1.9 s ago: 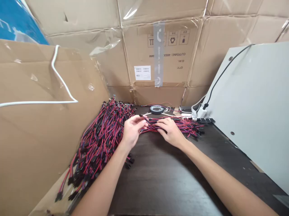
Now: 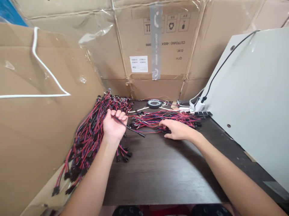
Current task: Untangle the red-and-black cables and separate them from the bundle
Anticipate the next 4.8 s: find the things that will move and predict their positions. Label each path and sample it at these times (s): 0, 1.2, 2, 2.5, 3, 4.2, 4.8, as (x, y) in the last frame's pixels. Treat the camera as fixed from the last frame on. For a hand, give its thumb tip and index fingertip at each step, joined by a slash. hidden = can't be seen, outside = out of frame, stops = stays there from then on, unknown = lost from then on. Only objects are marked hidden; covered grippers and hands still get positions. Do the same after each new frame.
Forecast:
red-and-black cable with connectors: (124, 125) (126, 121) (139, 140) (144, 145) (130, 144) (156, 137) (158, 130)
red-and-black cable with connectors: hidden (158, 131) (155, 135) (171, 124) (165, 117) hidden hidden
left hand: (109, 108)/(113, 116) (125, 108)/(131, 114) (135, 112)/(132, 130) (145, 116)/(141, 132) (124, 106)/(127, 118) (139, 122)/(139, 118) (149, 122)/(147, 118)
right hand: (166, 136)/(160, 128) (168, 123)/(170, 122) (155, 133)/(157, 132) (166, 110)/(165, 116) (167, 118)/(160, 118) (158, 140)/(157, 139) (163, 132)/(162, 132)

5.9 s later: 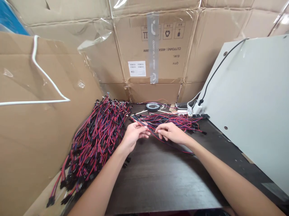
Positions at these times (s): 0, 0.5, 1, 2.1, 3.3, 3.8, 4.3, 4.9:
left hand: (147, 127)/(147, 125) (149, 128)/(148, 125) (147, 128)/(147, 124) (150, 132)/(148, 127) (152, 131)/(150, 126) (152, 134)/(150, 124) (151, 131)/(148, 124) (152, 131)/(147, 126)
right hand: (159, 131)/(156, 134) (157, 136)/(157, 138) (159, 139)/(156, 140) (162, 135)/(158, 134) (164, 137)/(161, 137) (163, 137)/(162, 136) (160, 137)/(158, 138) (160, 134)/(159, 137)

